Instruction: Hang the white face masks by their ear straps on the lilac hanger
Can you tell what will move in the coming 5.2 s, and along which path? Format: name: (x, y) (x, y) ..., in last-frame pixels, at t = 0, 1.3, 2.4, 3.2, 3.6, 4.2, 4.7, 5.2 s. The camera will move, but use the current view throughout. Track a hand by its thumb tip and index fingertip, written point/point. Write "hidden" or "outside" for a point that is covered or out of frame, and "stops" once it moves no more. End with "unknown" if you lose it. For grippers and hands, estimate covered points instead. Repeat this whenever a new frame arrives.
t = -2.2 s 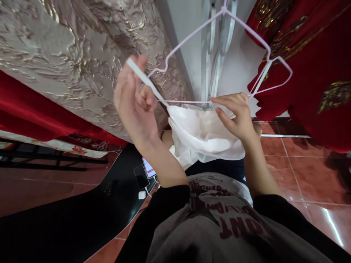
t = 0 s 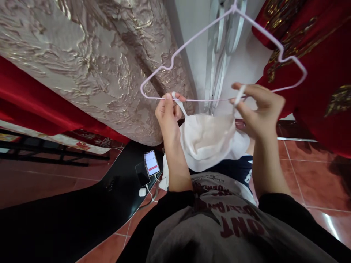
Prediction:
white fabric piece with straps: (210, 140) (208, 137) (222, 131) (212, 135) (206, 134) (209, 132) (202, 134) (211, 136)
left hand: (164, 88)/(179, 97) (162, 67)/(168, 83) (165, 93)/(173, 102) (165, 94)/(174, 103) (169, 99)/(178, 104) (123, 64)/(146, 60) (165, 92)/(172, 94) (165, 93)/(174, 94)
right hand: (232, 101)/(236, 90) (225, 108)/(226, 95) (286, 79)/(302, 60) (257, 90)/(262, 65) (215, 109)/(209, 102) (217, 110)/(209, 102) (215, 114)/(208, 106) (247, 106)/(254, 98)

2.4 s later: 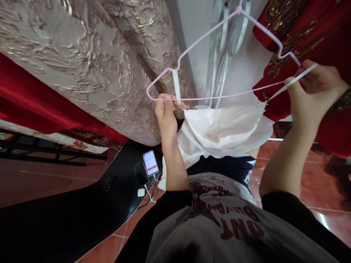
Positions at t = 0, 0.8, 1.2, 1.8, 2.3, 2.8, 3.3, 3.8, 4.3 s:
white fabric piece with straps: (222, 131) (213, 135) (207, 134) (211, 132) (204, 134) (212, 136) (212, 135) (213, 136) (217, 134)
left hand: (167, 93)/(175, 102) (167, 93)/(175, 103) (171, 99)/(179, 104) (126, 63)/(149, 59) (167, 92)/(173, 94) (167, 93)/(176, 94) (168, 94)/(176, 94) (167, 93)/(175, 94) (166, 94)/(173, 95)
right hand: (286, 81)/(302, 63) (259, 91)/(264, 66) (216, 110)/(211, 102) (218, 111)/(210, 103) (217, 114)/(209, 107) (248, 107)/(255, 100) (251, 102)/(251, 99) (256, 101)/(252, 101) (311, 73)/(322, 48)

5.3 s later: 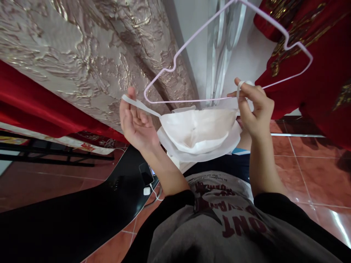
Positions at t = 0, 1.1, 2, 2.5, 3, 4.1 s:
lilac plastic hanger: (230, 58) (230, 55) (227, 57) (224, 58) (225, 58) (215, 57)
white fabric piece with straps: (199, 134) (209, 134) (214, 134) (206, 132) (206, 129) (212, 133)
left hand: (128, 106)/(130, 96) (159, 90)/(171, 99) (157, 90)/(169, 103) (173, 102)/(182, 107) (120, 76)/(126, 66) (158, 91)/(169, 98)
right hand: (241, 98)/(234, 83) (239, 100)/(226, 97) (249, 94)/(259, 65) (219, 108)/(213, 98) (220, 107)/(213, 98) (274, 72)/(273, 73)

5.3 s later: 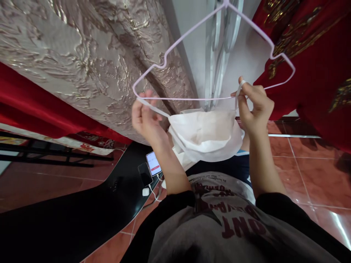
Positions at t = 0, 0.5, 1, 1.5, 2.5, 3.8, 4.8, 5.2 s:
lilac plastic hanger: (218, 58) (222, 59) (223, 58) (220, 58) (226, 59) (215, 60) (212, 59) (212, 60)
left hand: (147, 104)/(145, 96) (158, 73)/(160, 63) (142, 79)/(147, 79) (153, 89)/(160, 98) (158, 94)/(171, 99) (160, 94)/(167, 99) (156, 94)/(164, 102) (154, 94)/(163, 102)
right hand: (242, 97)/(237, 82) (241, 99)/(238, 83) (242, 100)/(232, 91) (255, 93)/(267, 76) (215, 109)/(209, 101) (215, 113)/(209, 104) (252, 97)/(253, 100) (246, 99)/(245, 102)

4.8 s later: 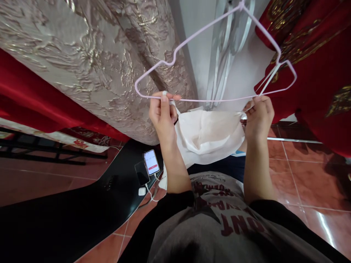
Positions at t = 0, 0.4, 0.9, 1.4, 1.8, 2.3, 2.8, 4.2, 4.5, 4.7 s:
lilac plastic hanger: (222, 60) (222, 60) (224, 61) (227, 62) (230, 61) (228, 61) (234, 61) (230, 60) stops
white fabric piece with straps: (210, 136) (210, 136) (213, 134) (214, 134) (226, 135) (205, 133) (204, 134) (226, 132) (224, 132) (219, 134)
left hand: (164, 91)/(170, 100) (162, 90)/(169, 100) (164, 92)/(171, 100) (164, 93)/(171, 101) (166, 92)/(173, 100) (158, 101)/(160, 100) (162, 75)/(163, 64) (166, 91)/(174, 101) (165, 91)/(174, 102) (163, 91)/(173, 101)
right hand: (255, 100)/(255, 103) (249, 101)/(247, 104) (264, 100)/(262, 99) (294, 76)/(299, 56) (339, 92)/(333, 78) (234, 103)/(238, 85) (249, 97)/(243, 92) (306, 85)/(313, 74) (298, 69)/(297, 71) (290, 65)/(294, 71)

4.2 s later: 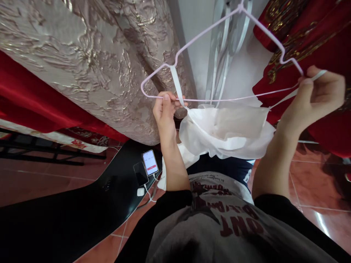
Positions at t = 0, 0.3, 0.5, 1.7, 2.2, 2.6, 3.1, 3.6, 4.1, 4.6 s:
lilac plastic hanger: (228, 61) (225, 62) (225, 63) (227, 62) (230, 63) (220, 63) (221, 62) (225, 63) stops
white fabric piece with straps: (224, 132) (223, 133) (217, 135) (209, 134) (214, 131) (203, 132) (210, 134) (213, 134) (222, 133) (205, 135)
left hand: (165, 91)/(172, 102) (164, 92)/(172, 102) (162, 92)/(171, 102) (172, 94)/(178, 99) (148, 68)/(163, 64) (159, 93)/(170, 96) (163, 87)/(173, 99) (166, 90)/(175, 100) (168, 89)/(176, 100) (171, 91)/(179, 100)
right hand: (303, 86)/(309, 75) (295, 71)/(294, 72) (287, 67)/(291, 73) (218, 106)/(211, 101) (218, 109)/(212, 102) (211, 114)/(205, 103) (266, 87)/(265, 84) (282, 68)/(285, 67) (308, 81)/(311, 76) (230, 101)/(231, 88)

